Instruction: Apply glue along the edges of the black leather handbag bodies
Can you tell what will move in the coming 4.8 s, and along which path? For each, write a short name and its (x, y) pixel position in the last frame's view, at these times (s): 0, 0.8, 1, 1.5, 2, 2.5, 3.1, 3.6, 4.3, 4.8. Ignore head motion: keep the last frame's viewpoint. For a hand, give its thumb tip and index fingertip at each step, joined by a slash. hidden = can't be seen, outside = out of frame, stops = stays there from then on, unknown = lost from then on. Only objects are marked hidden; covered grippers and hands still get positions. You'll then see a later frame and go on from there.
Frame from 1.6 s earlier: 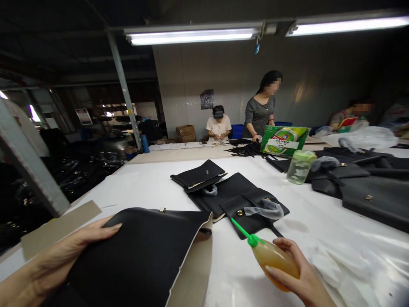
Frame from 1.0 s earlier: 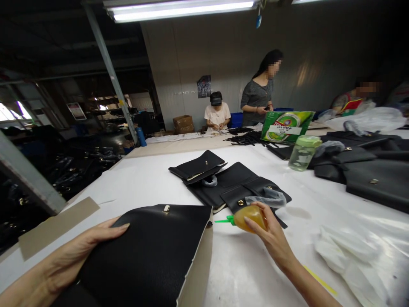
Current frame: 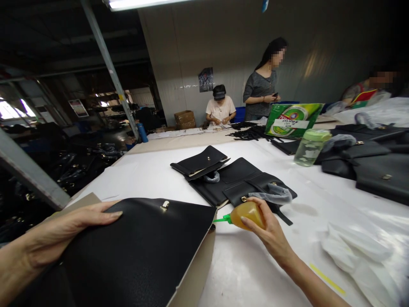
black leather handbag body: (147, 250) (148, 249) (148, 249) (148, 249) (147, 250) (146, 251) (147, 250) (146, 250) (143, 255) (142, 260)
glue squeeze bottle with green nozzle: (245, 216) (245, 212) (243, 209) (244, 214) (249, 213) (247, 218) (248, 219) (247, 214) (248, 226) (247, 227)
right hand: (244, 215)/(248, 201) (242, 211)/(245, 199) (242, 209)/(245, 198) (243, 211)/(246, 200) (248, 211)/(250, 202) (247, 215)/(251, 205) (247, 215)/(251, 205) (246, 213)/(250, 202) (248, 222)/(251, 211) (248, 225)/(251, 213)

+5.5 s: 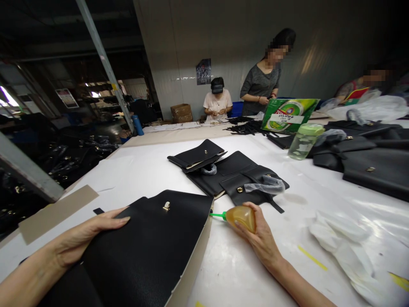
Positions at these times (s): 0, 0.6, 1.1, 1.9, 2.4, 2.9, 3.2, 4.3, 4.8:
black leather handbag body: (141, 247) (140, 251) (139, 252) (139, 254) (139, 254) (136, 260) (135, 262) (136, 268) (135, 271)
glue squeeze bottle with green nozzle: (240, 218) (242, 220) (241, 228) (242, 217) (241, 223) (238, 241) (236, 244) (239, 238) (239, 248)
left hand: (130, 223)/(140, 210) (129, 224)/(137, 211) (129, 225)/(138, 212) (131, 227)/(139, 212) (131, 226)/(139, 212) (125, 228)/(141, 210) (124, 229)/(140, 209) (120, 233)/(137, 212) (119, 233)/(135, 215)
right hand: (239, 220)/(244, 206) (242, 218)/(246, 207) (241, 222)/(243, 210) (242, 214)/(247, 203) (241, 221)/(245, 208) (240, 235)/(241, 219) (239, 238)/(241, 221) (241, 234)/(244, 220) (240, 249)/(243, 231)

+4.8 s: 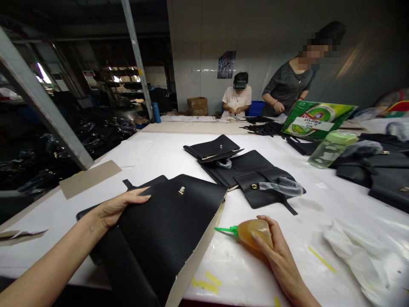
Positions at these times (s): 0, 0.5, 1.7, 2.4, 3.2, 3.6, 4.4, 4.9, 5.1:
black leather handbag body: (161, 233) (160, 234) (162, 225) (183, 197) (176, 197) (168, 226) (163, 236) (162, 240) (161, 241)
glue squeeze bottle with green nozzle: (253, 234) (241, 257) (280, 247) (331, 251) (288, 220) (274, 232) (247, 243) (246, 258) (245, 267)
left hand: (150, 199)/(160, 189) (149, 200)/(160, 190) (157, 198)/(168, 189) (173, 157)/(177, 150) (152, 175)/(158, 160) (166, 191)/(171, 177) (161, 189)/(167, 175) stops
right hand: (255, 234)/(258, 221) (245, 252)/(247, 233) (289, 237)/(281, 229) (357, 245)/(332, 234) (296, 218)/(293, 204) (281, 228)/(278, 215) (248, 243)/(251, 227) (247, 258)/(250, 238) (248, 267)/(249, 246)

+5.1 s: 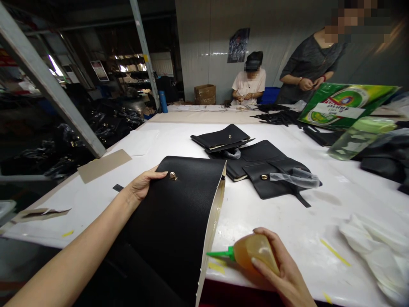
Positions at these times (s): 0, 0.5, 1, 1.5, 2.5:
glue squeeze bottle with green nozzle: (252, 254) (249, 279) (253, 272) (250, 288) (253, 255)
right hand: (256, 254)/(258, 235) (252, 278)/(251, 251) (255, 280)/(253, 252) (254, 292)/(252, 258) (254, 253)/(256, 231)

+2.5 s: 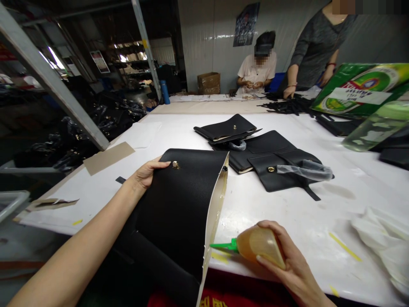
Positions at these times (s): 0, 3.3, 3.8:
black leather handbag body: (174, 218) (196, 182) (183, 187)
glue squeeze bottle with green nozzle: (258, 246) hidden (366, 269)
left hand: (170, 166)/(176, 154) (185, 149)/(179, 132) (169, 154)/(168, 156)

